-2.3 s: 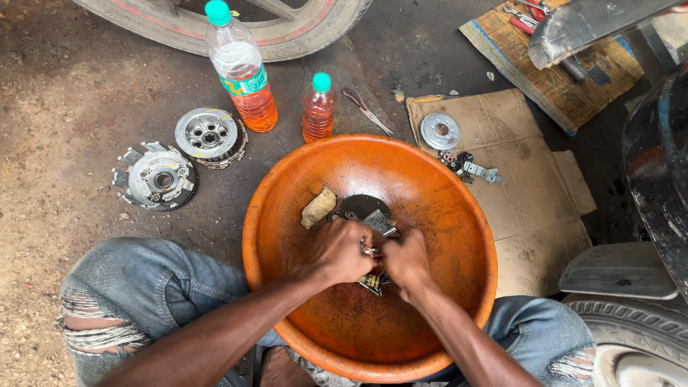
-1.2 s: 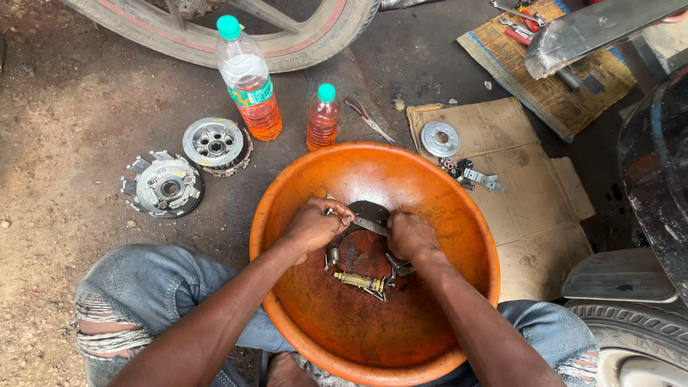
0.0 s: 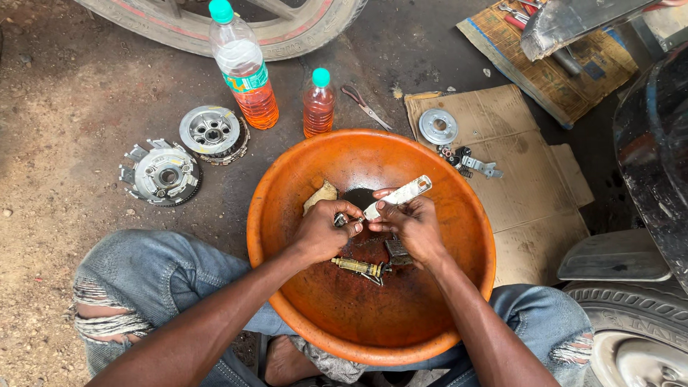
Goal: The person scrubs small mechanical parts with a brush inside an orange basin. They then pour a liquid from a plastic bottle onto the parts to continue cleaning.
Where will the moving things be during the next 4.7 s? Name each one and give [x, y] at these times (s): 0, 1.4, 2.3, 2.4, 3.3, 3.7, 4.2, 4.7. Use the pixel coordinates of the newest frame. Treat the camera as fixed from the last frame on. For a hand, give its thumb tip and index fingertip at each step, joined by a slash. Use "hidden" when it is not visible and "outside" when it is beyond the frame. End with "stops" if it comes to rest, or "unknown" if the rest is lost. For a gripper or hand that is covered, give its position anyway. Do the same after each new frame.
flat metal scraper blade: [399, 197] [384, 203] [392, 198] [389, 199] [392, 198] [393, 197] [385, 199] [395, 199]
right hand: [380, 205]/[376, 197] [367, 221]/[365, 207] [369, 218]/[369, 204] [368, 219]/[366, 206] [370, 217]/[371, 204] [371, 218]/[371, 206] [368, 220]/[369, 206] [378, 219]/[376, 211]

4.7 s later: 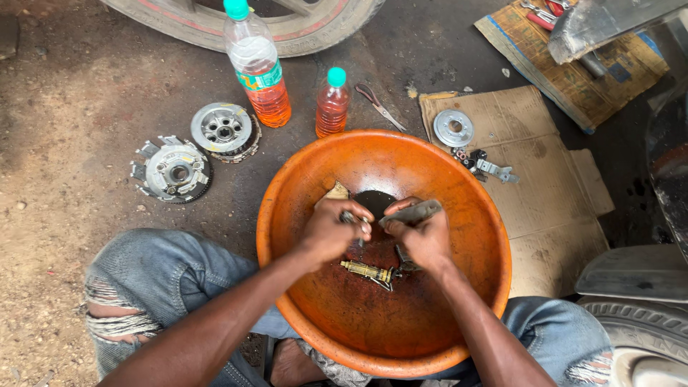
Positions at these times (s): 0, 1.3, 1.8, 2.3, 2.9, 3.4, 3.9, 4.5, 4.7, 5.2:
flat metal scraper blade: [412, 213] [419, 281] stops
small worn scrubbing brush: [406, 258] [402, 260] [419, 237] [422, 234] [417, 229] [398, 194] [401, 215] [392, 223] [383, 224] [381, 234]
bunch of steel bolts: [350, 219] [362, 254] hidden hidden hidden [377, 214] [356, 219] [350, 222] [346, 238] [343, 245]
brass-coloured shaft with lever and spring: [368, 271] [368, 271] [357, 267] [346, 264] [353, 264] stops
left hand: [369, 232]/[370, 222] [368, 275]/[370, 274] [380, 284]/[372, 285] [369, 287]/[369, 281] [358, 288]/[355, 287] [372, 213]/[372, 212] [355, 210]/[355, 212] [356, 221]/[357, 217] [357, 221]/[359, 221] [358, 223]/[360, 223]
right hand: [388, 223]/[386, 215] [413, 273]/[397, 243] [435, 250]/[425, 232] [433, 243]/[436, 226] [426, 245]/[431, 234] [402, 202]/[399, 183] [394, 222]/[393, 206] [376, 229]/[378, 209] [380, 232]/[376, 212] [401, 246]/[368, 224]

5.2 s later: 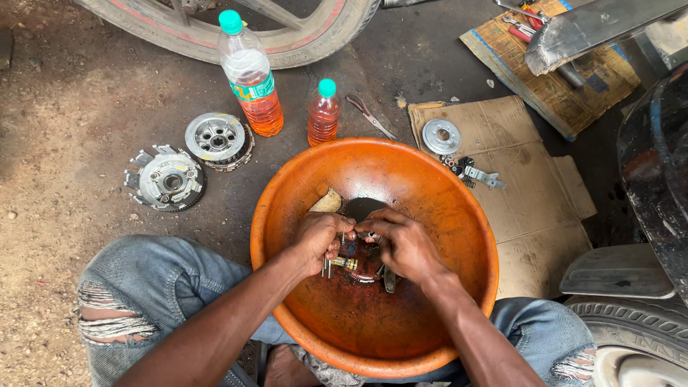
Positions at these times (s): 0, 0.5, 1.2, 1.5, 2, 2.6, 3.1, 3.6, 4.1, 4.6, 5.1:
small worn scrubbing brush: [371, 234] [378, 235] [384, 223] [381, 226] [405, 219] [391, 217] [381, 225] [376, 227] [373, 233] [375, 219] [373, 235]
bunch of steel bolts: [334, 247] [335, 248] [332, 247] [334, 251] [334, 231] [335, 231] [345, 228] [346, 235] [347, 233] [346, 217] [351, 225]
left hand: [349, 225]/[351, 225] [351, 229]/[351, 230] [342, 220]/[345, 220] [345, 222]/[350, 222] [355, 224]/[356, 224] [356, 216]/[356, 226] [358, 237]/[359, 233] [341, 246]/[355, 236] [346, 250]/[350, 236] [349, 236]/[352, 223] [358, 243]/[360, 246]
right hand: [390, 246]/[358, 226] [401, 247]/[371, 226] [403, 236]/[381, 211] [365, 232]/[366, 217] [390, 230]/[391, 213] [380, 227]/[380, 205] [375, 242]/[380, 209] [370, 239]/[370, 218] [370, 241]/[368, 220] [375, 229]/[373, 211] [391, 249]/[378, 227]

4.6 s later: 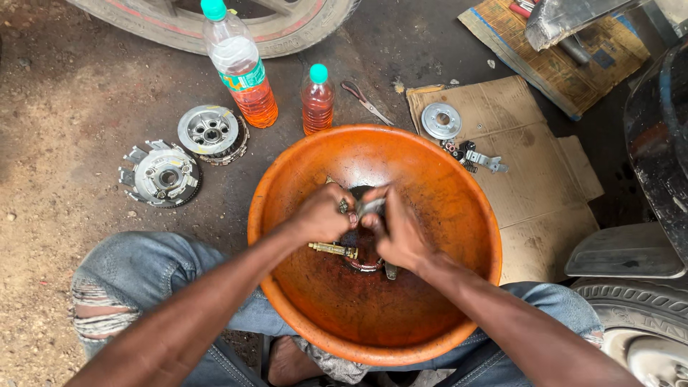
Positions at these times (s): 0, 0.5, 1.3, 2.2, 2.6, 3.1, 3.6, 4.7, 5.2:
small worn scrubbing brush: [372, 207] [371, 224] [386, 241] [404, 242] [376, 238] [376, 242] [395, 233] [401, 229] [394, 217]
bunch of steel bolts: [343, 207] [348, 215] [366, 235] [345, 226] [349, 232] [356, 238] [356, 240] [340, 223] [319, 229]
left hand: [346, 226]/[349, 213] [356, 233]/[358, 235] [357, 237]/[363, 230] [347, 230]/[355, 225] [357, 244]/[357, 241] [352, 250]/[358, 250] [342, 248]/[362, 236] [352, 236]/[368, 219] [336, 193]/[329, 201]
right hand: [372, 218]/[369, 200] [389, 237]/[375, 216] [385, 225]/[381, 224] [394, 245]/[397, 232] [374, 248]/[368, 224] [372, 253]/[369, 228] [385, 235]/[393, 210] [397, 236]/[398, 220] [382, 227]/[391, 218]

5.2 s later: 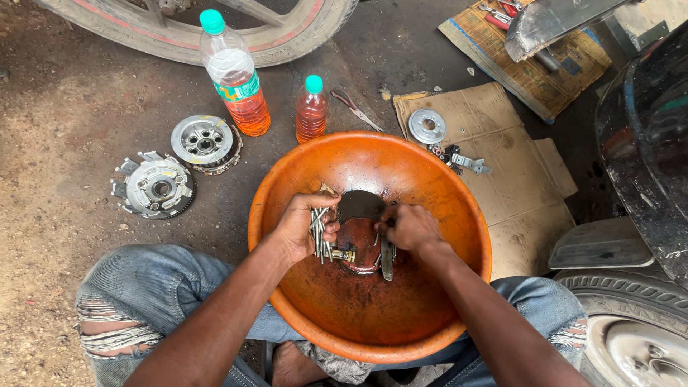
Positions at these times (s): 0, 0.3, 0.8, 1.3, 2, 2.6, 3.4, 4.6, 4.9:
small worn scrubbing brush: [389, 218] [390, 218] [383, 220] [383, 219] [376, 225] [373, 227] [370, 230] [359, 229] [382, 228]
bunch of steel bolts: [320, 232] [316, 227] [325, 241] [334, 216] [342, 219] [325, 251] [338, 216] [333, 243] [340, 224]
left hand: [336, 197]/[329, 205] [348, 208]/[336, 215] [357, 220]/[357, 218] [359, 224]/[359, 220] [354, 220]/[353, 231] [348, 230]/[349, 236] [352, 215]/[356, 227] [353, 228]/[355, 233] [357, 218]/[357, 227]
right hand: [378, 228]/[386, 219] [375, 226]/[381, 222] [372, 212]/[368, 210] [374, 223]/[368, 212] [366, 234]/[374, 209] [361, 247]/[360, 229] [364, 228]/[360, 221] [368, 231]/[371, 219] [379, 224]/[379, 213]

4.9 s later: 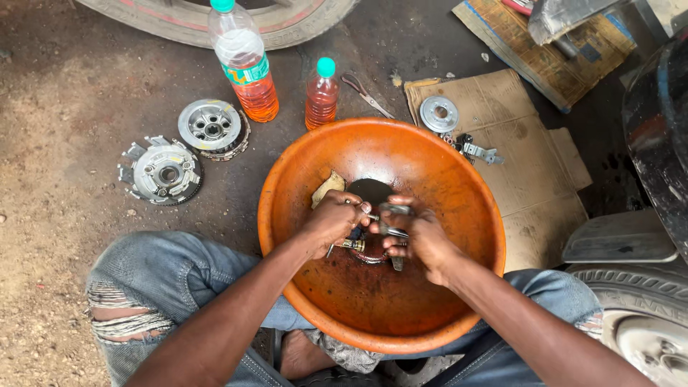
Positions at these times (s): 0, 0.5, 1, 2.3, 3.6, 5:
flat metal scraper blade: [397, 261] [397, 261] [395, 240] [415, 180] stops
small worn scrubbing brush: [393, 220] [406, 218] [423, 219] hidden hidden hidden
bunch of steel bolts: [350, 215] [334, 236] [337, 237] [346, 220] stops
left hand: [368, 209]/[368, 218] [364, 216]/[370, 216] [367, 216]/[367, 214] [374, 206]/[372, 196] [372, 205]/[370, 198] [369, 207]/[368, 200]
right hand: [391, 216]/[391, 205] [413, 234]/[404, 216] [399, 257]/[407, 233] [393, 199]/[383, 199] stops

